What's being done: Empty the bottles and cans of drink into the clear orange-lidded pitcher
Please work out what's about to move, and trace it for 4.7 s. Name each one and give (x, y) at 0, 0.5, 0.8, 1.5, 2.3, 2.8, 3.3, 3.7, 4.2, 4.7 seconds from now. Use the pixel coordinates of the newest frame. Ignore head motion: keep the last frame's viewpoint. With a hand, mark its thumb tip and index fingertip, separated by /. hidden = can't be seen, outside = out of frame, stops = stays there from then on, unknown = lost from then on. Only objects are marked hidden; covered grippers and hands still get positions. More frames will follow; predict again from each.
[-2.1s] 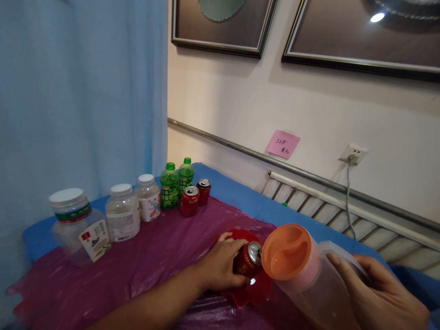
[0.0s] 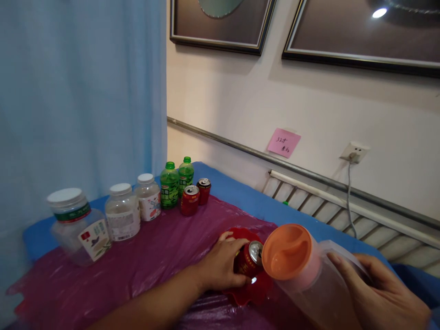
clear pitcher with orange lid: (313, 284) (313, 284) (313, 284) (310, 280) (307, 252) (314, 255) (320, 261) stops
red drink can: (249, 259) (249, 259) (249, 259) (247, 258) (245, 245) (246, 241) (247, 243) (248, 246) (249, 247) (251, 249)
left hand: (248, 287)/(255, 248) (249, 286)/(254, 247) (248, 287)/(254, 249) (248, 284)/(254, 247) (244, 259)/(246, 231) (246, 254)/(245, 227) (247, 256)/(246, 228) (247, 260)/(248, 230) (246, 263)/(250, 234) (250, 265)/(253, 233)

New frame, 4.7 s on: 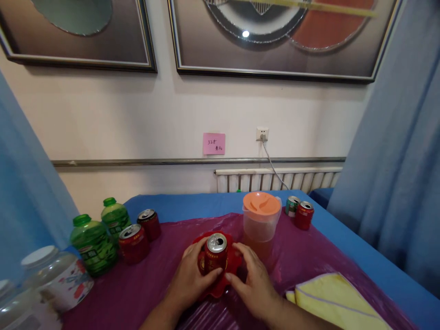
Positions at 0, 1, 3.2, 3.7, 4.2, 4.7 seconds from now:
red drink can: (215, 254) (290, 251) (316, 229) stops
red drink can: (133, 244) (133, 244) hidden hidden (149, 240) (212, 237)
left hand: (218, 267)/(212, 239) (212, 258)/(210, 235) (150, 226)/(145, 221) unknown
right hand: (231, 275)/(232, 245) (289, 255)/(292, 233) unknown

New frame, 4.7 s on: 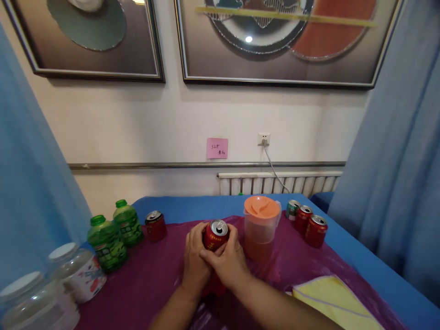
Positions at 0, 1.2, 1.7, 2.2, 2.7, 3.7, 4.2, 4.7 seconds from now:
clear pitcher with orange lid: (261, 227) (261, 227) (259, 225) (258, 223) (256, 227) (248, 227) stops
red drink can: (216, 237) (214, 242) (214, 244) (213, 245) (212, 246) stops
left hand: (220, 240)/(207, 225) (217, 253)/(211, 234) (217, 255)/(212, 234) (216, 256)/(212, 236) (217, 257)/(212, 237) (217, 262)/(213, 239) stops
right hand: (203, 253)/(221, 227) (279, 221)/(282, 212) unknown

